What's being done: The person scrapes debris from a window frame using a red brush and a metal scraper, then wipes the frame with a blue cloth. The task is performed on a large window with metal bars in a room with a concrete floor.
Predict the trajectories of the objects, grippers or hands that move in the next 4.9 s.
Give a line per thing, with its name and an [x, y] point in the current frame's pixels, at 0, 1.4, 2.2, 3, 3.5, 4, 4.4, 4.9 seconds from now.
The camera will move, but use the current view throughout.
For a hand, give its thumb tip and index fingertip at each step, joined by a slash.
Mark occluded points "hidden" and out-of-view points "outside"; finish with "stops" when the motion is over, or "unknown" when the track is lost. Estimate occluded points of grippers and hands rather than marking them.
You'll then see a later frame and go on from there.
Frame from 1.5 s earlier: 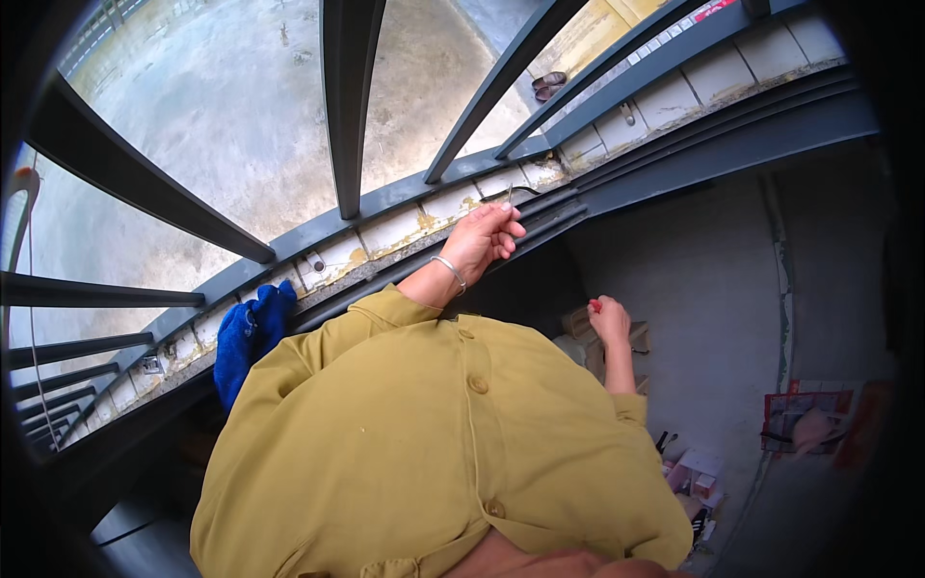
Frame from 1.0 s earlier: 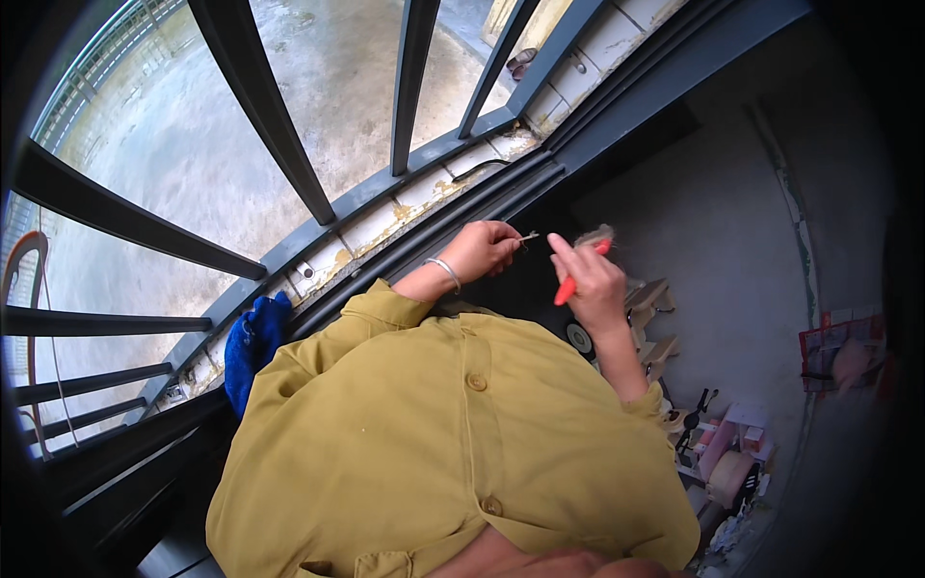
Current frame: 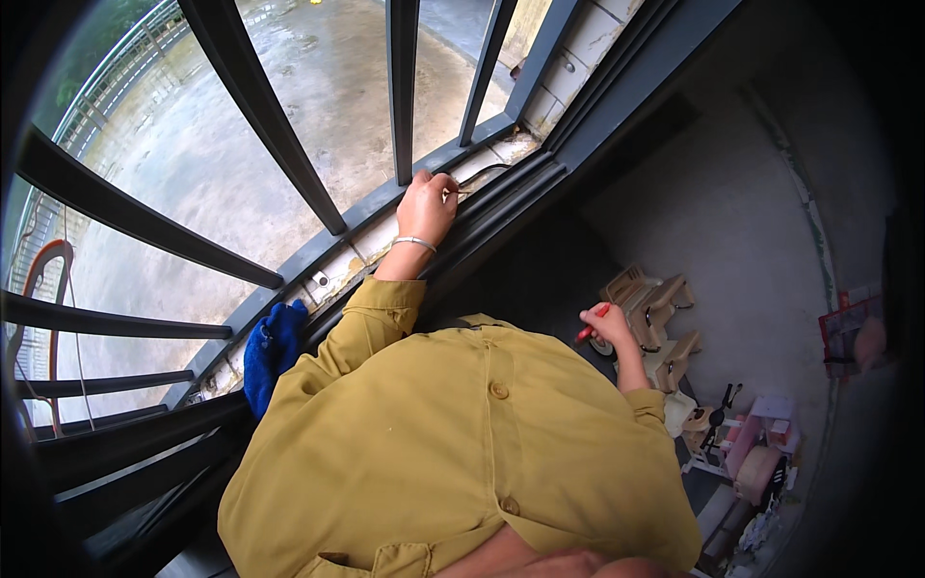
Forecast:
red-handled brush: [596, 319] [455, 204] [448, 203] [455, 205] [455, 201] [439, 200] stops
bent flat metal scraper: [484, 171] [486, 174] [497, 231] [505, 234] [502, 247] [509, 161] [507, 159] [508, 148]
left hand: [454, 191]/[451, 189] [476, 203]/[482, 191] [474, 193]/[489, 194] [485, 207]/[480, 214] [485, 205]/[481, 212] [469, 198]/[470, 196] [470, 201]/[473, 197] unknown
right hand: [584, 314]/[589, 320] [497, 179]/[491, 170] [513, 265]/[504, 254] [521, 251]/[517, 268] [512, 268]/[506, 284] [505, 172]/[501, 178] [501, 165]/[497, 171] [503, 150]/[498, 156]

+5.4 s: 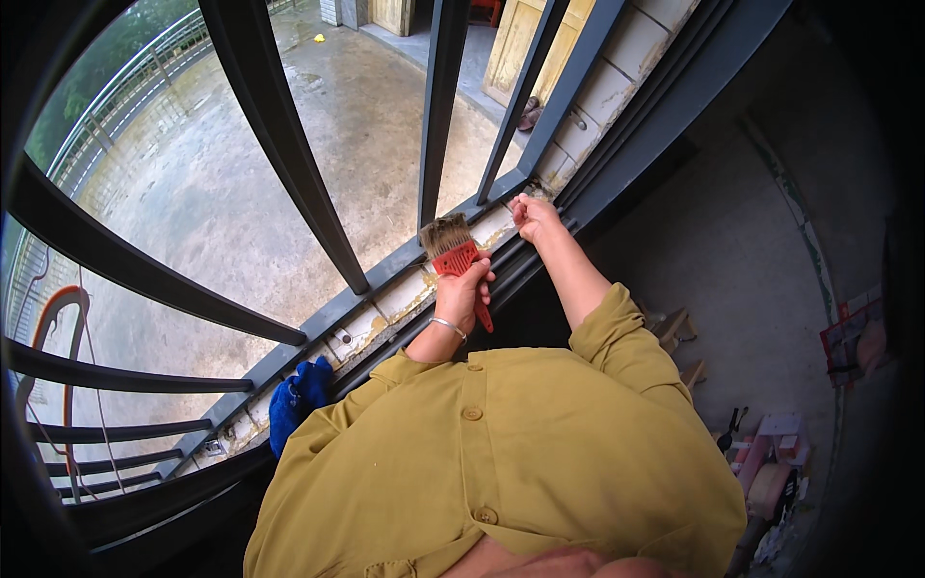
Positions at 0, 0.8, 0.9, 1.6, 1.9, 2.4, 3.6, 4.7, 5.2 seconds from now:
bent flat metal scraper: [526, 192] [528, 194] [527, 192] [583, 284] [534, 221] [524, 199] [531, 193] stops
right hand: [520, 192]/[516, 196] [521, 194]/[517, 198] [522, 195]/[517, 199] [588, 289]/[581, 289] [540, 231]/[533, 235] [520, 200]/[514, 202] [527, 192]/[520, 194] [526, 202]/[521, 206] [526, 197]/[522, 198]

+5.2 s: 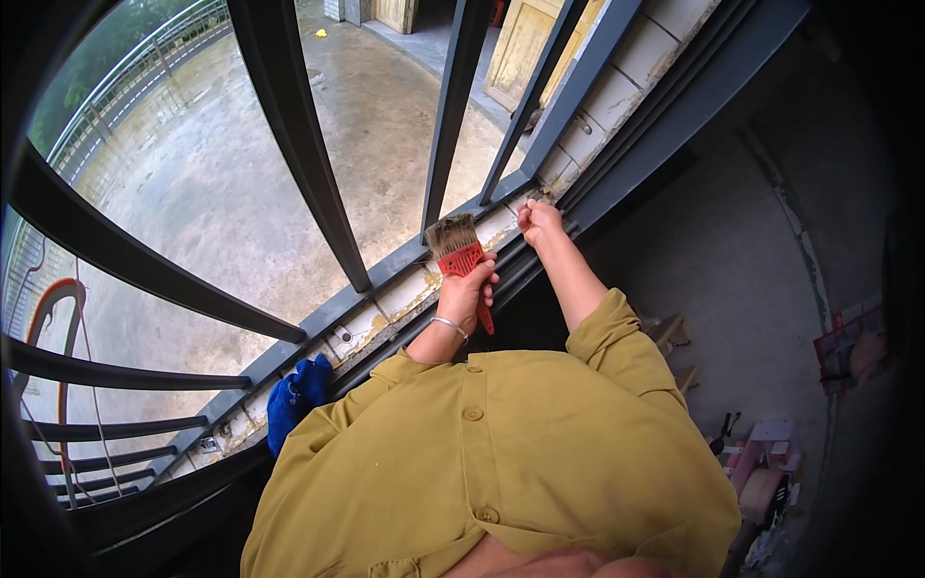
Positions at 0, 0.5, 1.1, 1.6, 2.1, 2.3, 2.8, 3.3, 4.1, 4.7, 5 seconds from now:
bent flat metal scraper: [533, 197] [530, 198] [526, 195] [532, 194] [580, 249] [578, 241] [548, 205] [548, 203] [544, 194] stops
right hand: [528, 199]/[523, 200] [523, 204]/[518, 207] [521, 196]/[516, 201] [526, 197]/[522, 200] [581, 261]/[574, 262] [582, 256]/[577, 257] [551, 213]/[547, 216] [549, 210]/[546, 213] [543, 201]/[541, 206] stops

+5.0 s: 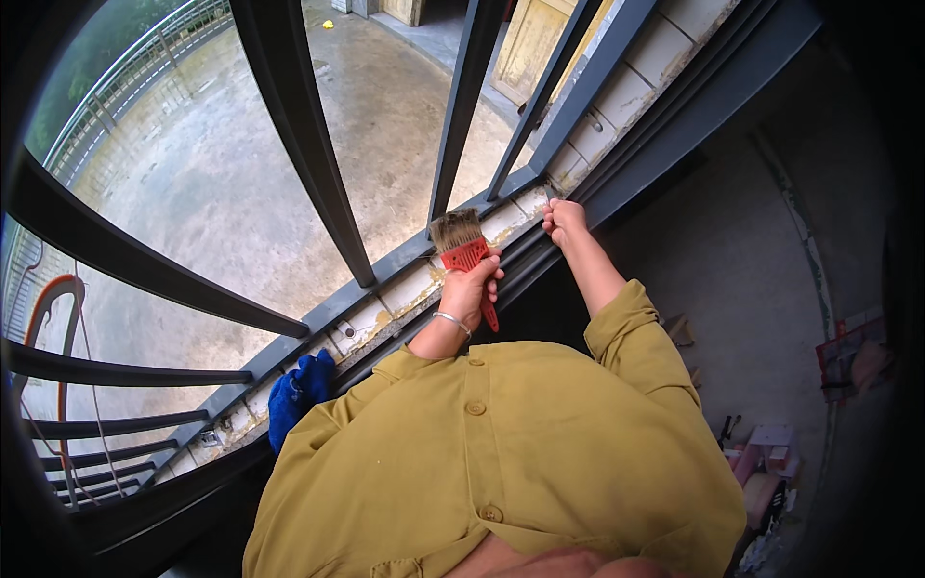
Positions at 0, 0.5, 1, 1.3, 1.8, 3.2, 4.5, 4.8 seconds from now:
bent flat metal scraper: [551, 194] [550, 190] [551, 194] [553, 209] [586, 322] [549, 192] [562, 222] [545, 200]
right hand: [550, 199]/[546, 202] [550, 196]/[546, 200] [551, 202]/[547, 206] [559, 221]/[554, 225] [594, 324]/[590, 325] [546, 201]/[541, 201] [574, 240]/[569, 242] [547, 208]/[546, 210]

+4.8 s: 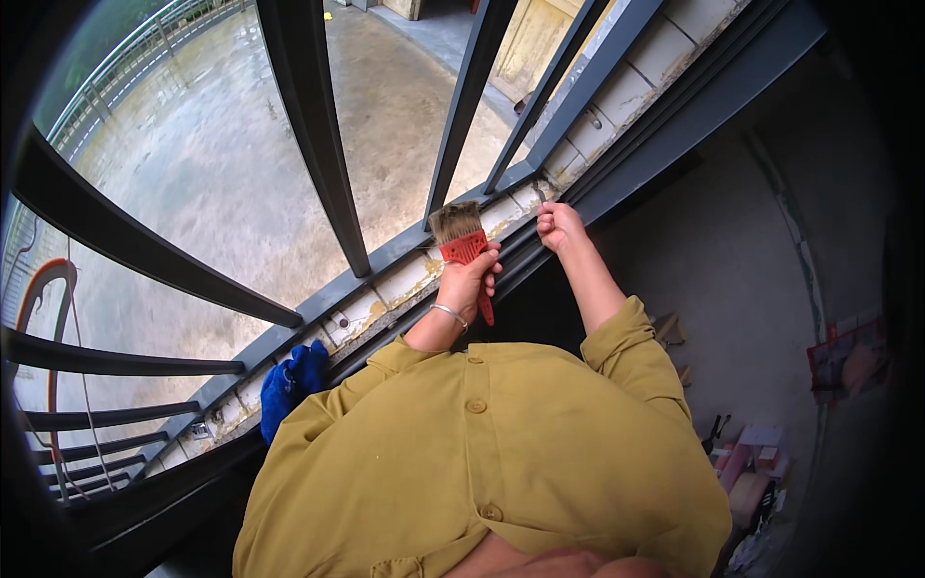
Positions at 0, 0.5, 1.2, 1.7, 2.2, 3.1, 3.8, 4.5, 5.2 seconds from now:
bent flat metal scraper: [541, 195] [543, 185] [548, 191] [587, 264] [542, 203] [544, 201] [547, 191] stops
right hand: [542, 202]/[541, 205] [540, 190]/[540, 191] [550, 200]/[547, 202] [595, 278]/[590, 279] [548, 207]/[543, 205] [545, 204]/[540, 205] [547, 199]/[542, 200] stops

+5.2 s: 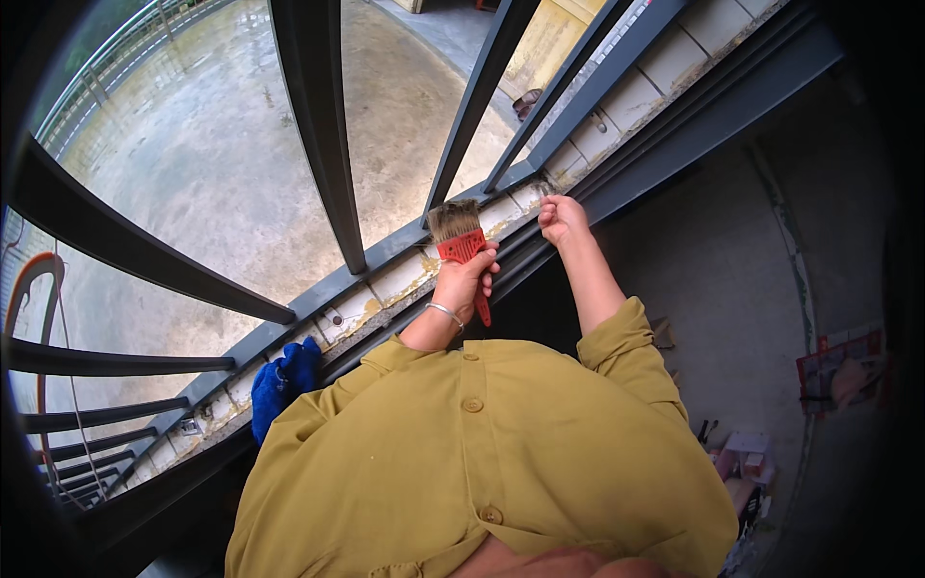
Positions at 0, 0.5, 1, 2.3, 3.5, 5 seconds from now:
bent flat metal scraper: [545, 191] [548, 190] [553, 193] [545, 193] [569, 220] [556, 196]
right hand: [545, 195]/[544, 197] [549, 194]/[547, 195] [554, 197]/[553, 198] [546, 196]/[546, 193] [581, 239]/[576, 239] [558, 201]/[556, 204]

